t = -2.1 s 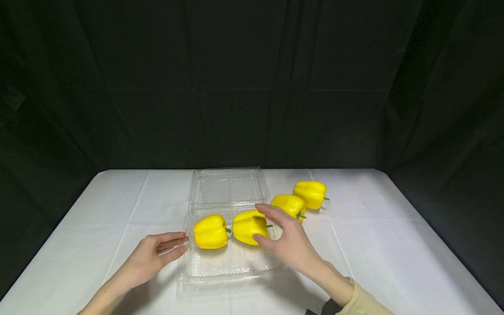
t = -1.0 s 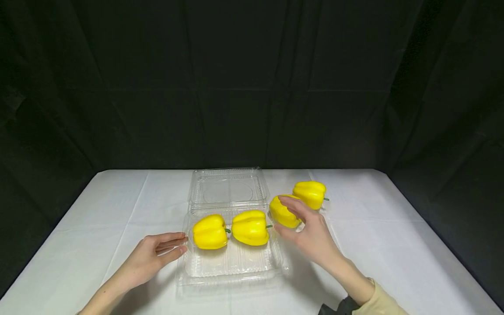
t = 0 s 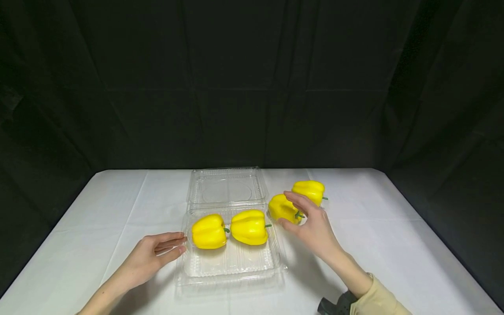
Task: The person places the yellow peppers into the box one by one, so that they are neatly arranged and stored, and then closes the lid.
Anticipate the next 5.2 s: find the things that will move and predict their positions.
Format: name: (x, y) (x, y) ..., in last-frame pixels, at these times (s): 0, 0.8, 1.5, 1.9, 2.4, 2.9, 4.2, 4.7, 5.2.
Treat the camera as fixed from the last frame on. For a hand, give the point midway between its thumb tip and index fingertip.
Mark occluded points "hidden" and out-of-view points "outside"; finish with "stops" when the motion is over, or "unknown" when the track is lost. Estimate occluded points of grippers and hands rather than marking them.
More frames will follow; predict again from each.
right hand: (290, 205) (296, 200) stops

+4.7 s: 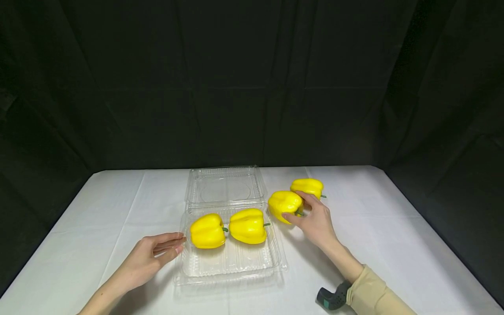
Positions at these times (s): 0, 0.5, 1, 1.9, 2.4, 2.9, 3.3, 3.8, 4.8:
yellow bell pepper: (285, 207) (287, 205) (287, 202) (286, 200) (286, 198) (285, 197) (282, 197) (278, 200) (269, 206)
right hand: (298, 201) (299, 199) (300, 197) (299, 195) (299, 194) (298, 193) (296, 194) (292, 196) (284, 202)

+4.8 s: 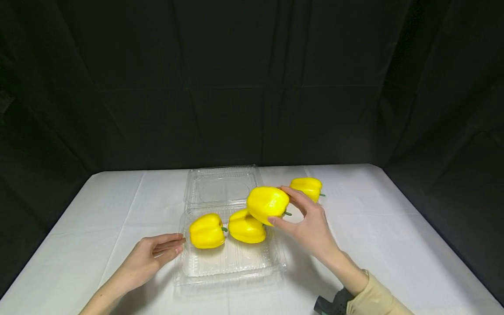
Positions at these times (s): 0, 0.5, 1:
yellow bell pepper: (268, 206) (259, 213) hidden
right hand: (283, 201) (274, 208) unknown

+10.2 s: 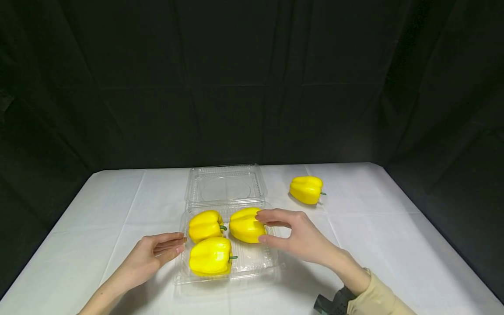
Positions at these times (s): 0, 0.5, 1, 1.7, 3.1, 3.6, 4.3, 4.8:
right hand: (267, 225) (278, 213) (289, 202) (299, 193) (324, 184) stops

